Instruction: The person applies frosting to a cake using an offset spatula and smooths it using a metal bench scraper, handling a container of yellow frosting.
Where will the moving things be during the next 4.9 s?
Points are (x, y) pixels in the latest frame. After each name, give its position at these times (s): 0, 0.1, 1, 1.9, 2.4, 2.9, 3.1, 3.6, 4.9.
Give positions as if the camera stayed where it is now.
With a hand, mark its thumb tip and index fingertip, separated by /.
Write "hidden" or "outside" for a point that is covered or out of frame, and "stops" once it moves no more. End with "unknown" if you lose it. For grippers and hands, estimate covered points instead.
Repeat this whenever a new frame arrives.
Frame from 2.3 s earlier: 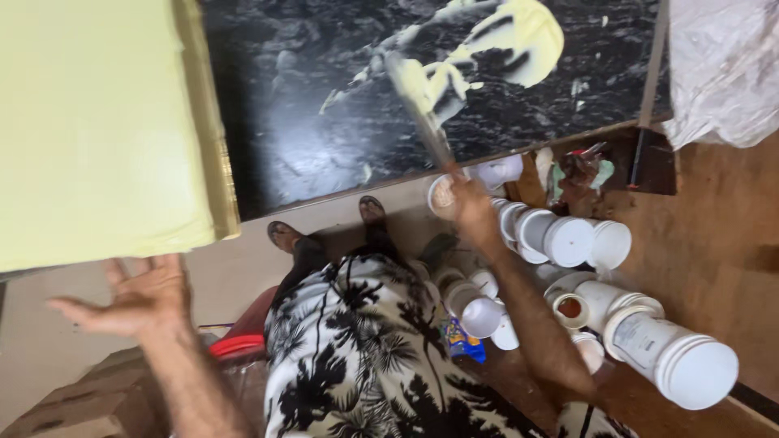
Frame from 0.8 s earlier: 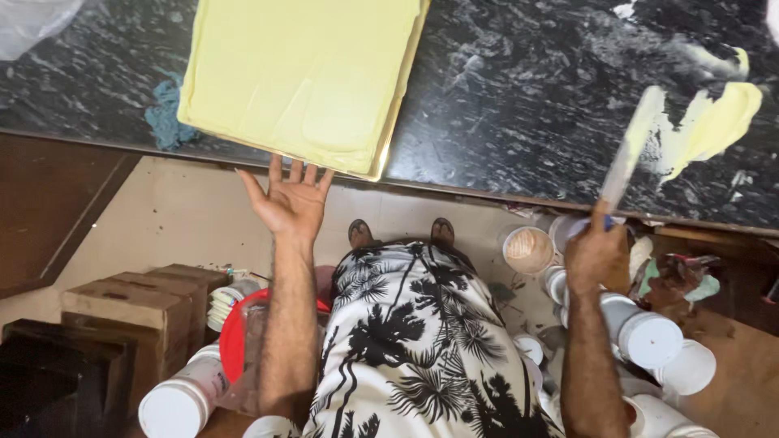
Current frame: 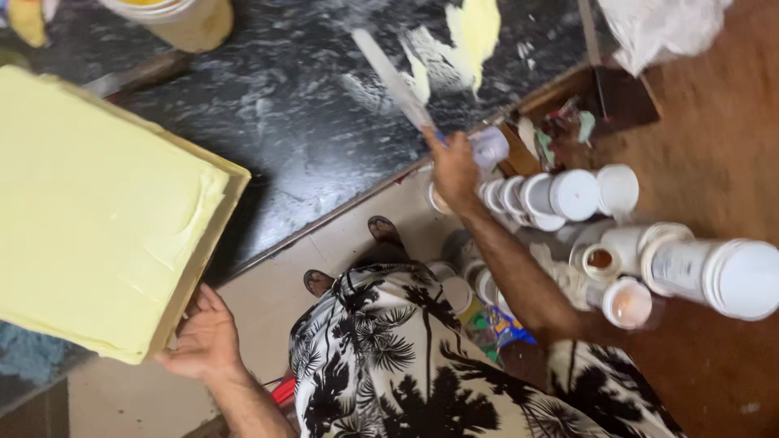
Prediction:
square yellow frosted cake on gold board: (91, 213) (94, 209) (88, 201) (90, 227) (95, 233) (122, 252) (114, 249) (112, 228) (116, 247)
long black-handled knife: hidden hidden (453, 130) (283, 178) (255, 175) (205, 252) (204, 284) (355, 186) (196, 238)
left hand: (143, 339)/(160, 291) (139, 334)/(160, 280) (54, 368)/(119, 295) (60, 380)/(106, 309) (57, 383)/(111, 310) (65, 381)/(112, 309) (77, 374)/(124, 305) (78, 385)/(126, 306) (119, 354)/(180, 285)
right hand: (440, 151)/(425, 126) (434, 151)/(430, 127) (458, 182)/(445, 188) (333, 237)/(316, 205) (310, 214)/(282, 193) (280, 269)/(244, 258) (290, 291)/(265, 277) (389, 229)/(374, 204) (268, 267)/(235, 248)

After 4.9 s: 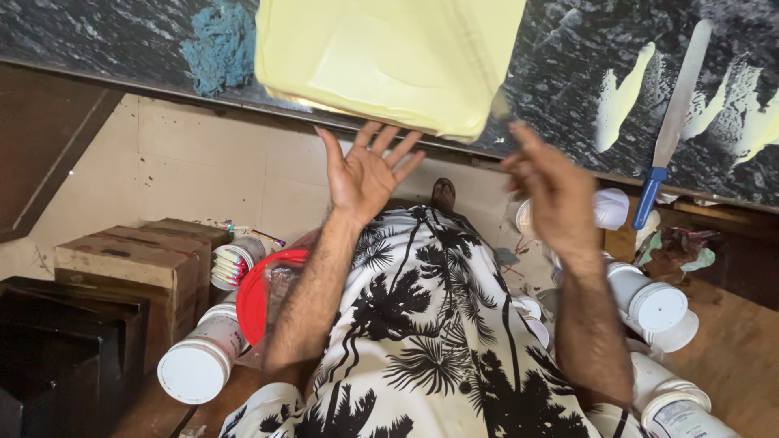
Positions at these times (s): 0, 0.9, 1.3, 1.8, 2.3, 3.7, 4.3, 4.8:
square yellow frosted cake on gold board: (389, 36) (400, 44) (395, 37) (401, 45) (401, 40) (386, 5) (393, 11) (398, 18)
long black-handled knife: (493, 91) (436, 114) (572, 76) (527, 85) (424, 117) outside outside (471, 37)
left hand: (317, 130)/(386, 114) (272, 129)/(347, 99) (308, 132)/(378, 116) (265, 126)/(343, 96) (272, 130)/(346, 98) (244, 107)/(294, 63) (245, 100)/(297, 62) (249, 100)/(297, 61)
right hand: (523, 168)/(518, 129) (481, 179)/(472, 146) (576, 158)/(589, 117) (541, 157)/(544, 118) (486, 182)/(473, 148) (583, 84)/(597, 44) (565, 78)/(569, 39) (516, 108)/(506, 69)

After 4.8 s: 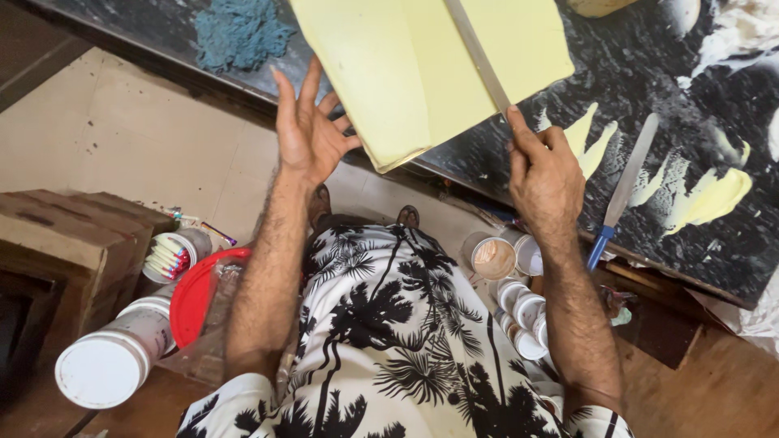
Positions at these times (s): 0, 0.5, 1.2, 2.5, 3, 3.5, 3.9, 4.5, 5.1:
square yellow frosted cake on gold board: (426, 43) (435, 49) (423, 46) (424, 56) (431, 65) (433, 66) (425, 61) (429, 78) (429, 77)
long black-handled knife: (488, 75) (412, 100) (568, 158) (540, 91) (460, 114) (398, 140) (579, 124) (503, 138) (401, 169)
left hand: (271, 80)/(318, 57) (266, 84)/(317, 58) (263, 81)/(320, 59) (267, 77)/(319, 56) (267, 76)/(320, 54) (261, 83)/(319, 58) (255, 76)/(319, 55) (258, 79)/(316, 59) (272, 97)/(326, 76)
right hand: (515, 145)/(513, 110) (455, 167)/(445, 136) (547, 210)/(560, 183) (549, 160)/(555, 128) (488, 181)/(483, 152) (443, 205)/(432, 173) (564, 190)/(578, 157) (516, 208)/(519, 178) (464, 231)/(457, 203)

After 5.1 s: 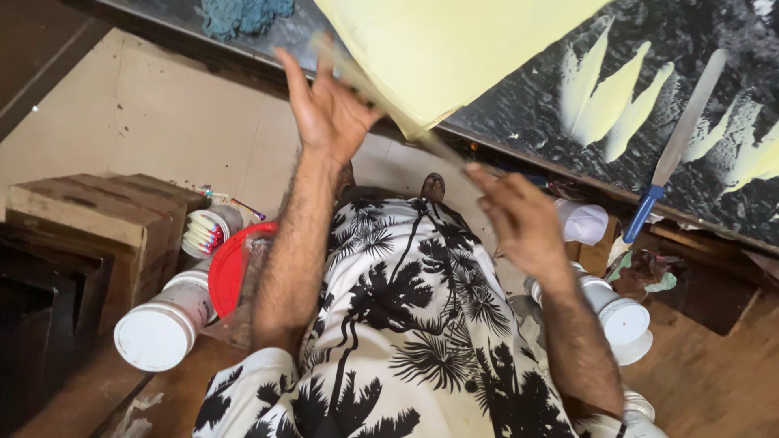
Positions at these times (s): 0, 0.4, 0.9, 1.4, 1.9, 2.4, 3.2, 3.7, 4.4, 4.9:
square yellow frosted cake on gold board: (448, 24) outside outside outside (453, 1) (454, 3) (450, 23) (447, 7) (446, 15) outside
long black-handled knife: (420, 131) (538, 151) (634, 70) (603, 51) (494, 58) (464, 82) (456, 117) (626, 89) (534, 90) (555, 129)
left hand: (278, 61)/(336, 34) (341, 93)/(416, 93) (239, 46)/(342, 21) (264, 51)/(358, 36) (270, 54)/(361, 38) (273, 59)/(365, 41) (287, 70)/(370, 47) (319, 95)/(398, 80) (277, 77)/(359, 49) (291, 82)/(367, 56)
right hand: (490, 197)/(482, 166) (531, 209)/(543, 174) (610, 153)/(637, 116) (595, 131)/(611, 91) (522, 138)/(519, 101) (500, 162)/(494, 131) (501, 190)/(493, 155) (603, 174)/(629, 137) (547, 165)/(553, 132) (557, 190)/(564, 165)

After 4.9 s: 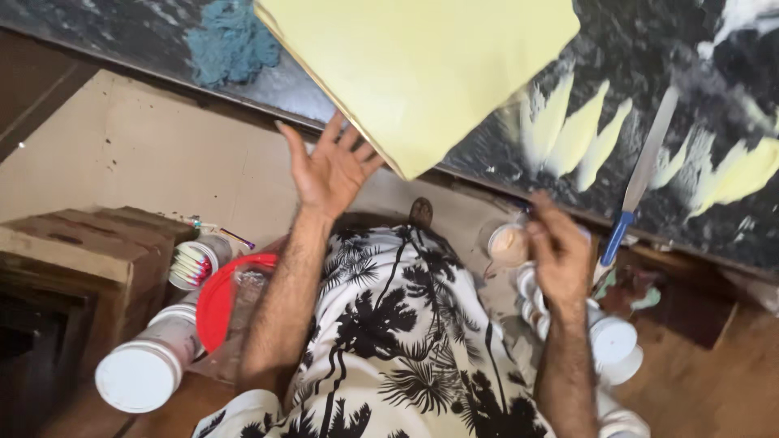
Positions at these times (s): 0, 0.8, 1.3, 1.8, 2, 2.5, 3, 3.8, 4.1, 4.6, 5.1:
square yellow frosted cake on gold board: (416, 46) (409, 27) (439, 24) (430, 79) (417, 93) (404, 81) (418, 78) hidden hidden (392, 71) (396, 56)
long black-handled knife: (526, 164) (472, 114) (418, 120) (564, 173) (545, 162) (598, 145) (511, 170) (428, 98) (467, 168) (609, 191) (505, 172)
left hand: (276, 128)/(348, 99) (227, 89)/(271, 38) (254, 85)/(300, 41) (247, 105)/(281, 73) (296, 127)/(353, 103) (247, 129)/(308, 83) (219, 111)/(282, 62) unknown
right hand: (531, 220)/(536, 197) (514, 183)/(508, 149) (494, 155)/(452, 137) (560, 235)/(564, 204) (532, 214)/(545, 179) (583, 199)/(601, 170) (501, 211)/(518, 182) (501, 128)/(453, 116) (533, 200)/(494, 182) (588, 228)/(609, 208) (505, 211)/(522, 188)

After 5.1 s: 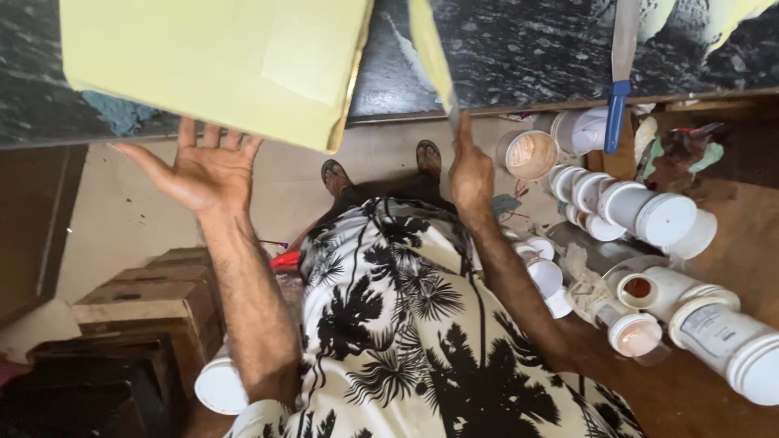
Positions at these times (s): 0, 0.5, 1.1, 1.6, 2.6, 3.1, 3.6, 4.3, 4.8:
square yellow frosted cake on gold board: (213, 43) (272, 2) (165, 8) (171, 31) (145, 54) (205, 60) (205, 60) (205, 60) (214, 41)
long black-handled knife: (448, 97) (709, 50) (573, 20) (488, 83) (296, 50) (252, 97) (421, 76) (479, 76) (501, 86)
left hand: (123, 154)/(190, 99) (159, 171)/(190, 102) (171, 179)/(215, 123) (139, 193)/(176, 122) (101, 175)/(127, 100) (154, 122)/(192, 79) (222, 127)/(183, 89) (456, 140)/(408, 85) (313, 164)/(271, 111)
right hand: (465, 140)/(472, 108) (662, 116)/(701, 75) (567, 59)/(586, 26) (509, 145)/(507, 110) (387, 115)/(349, 77) (333, 89)/(270, 106) (472, 162)/(444, 130) (498, 144)/(491, 104) (503, 119)/(513, 81)

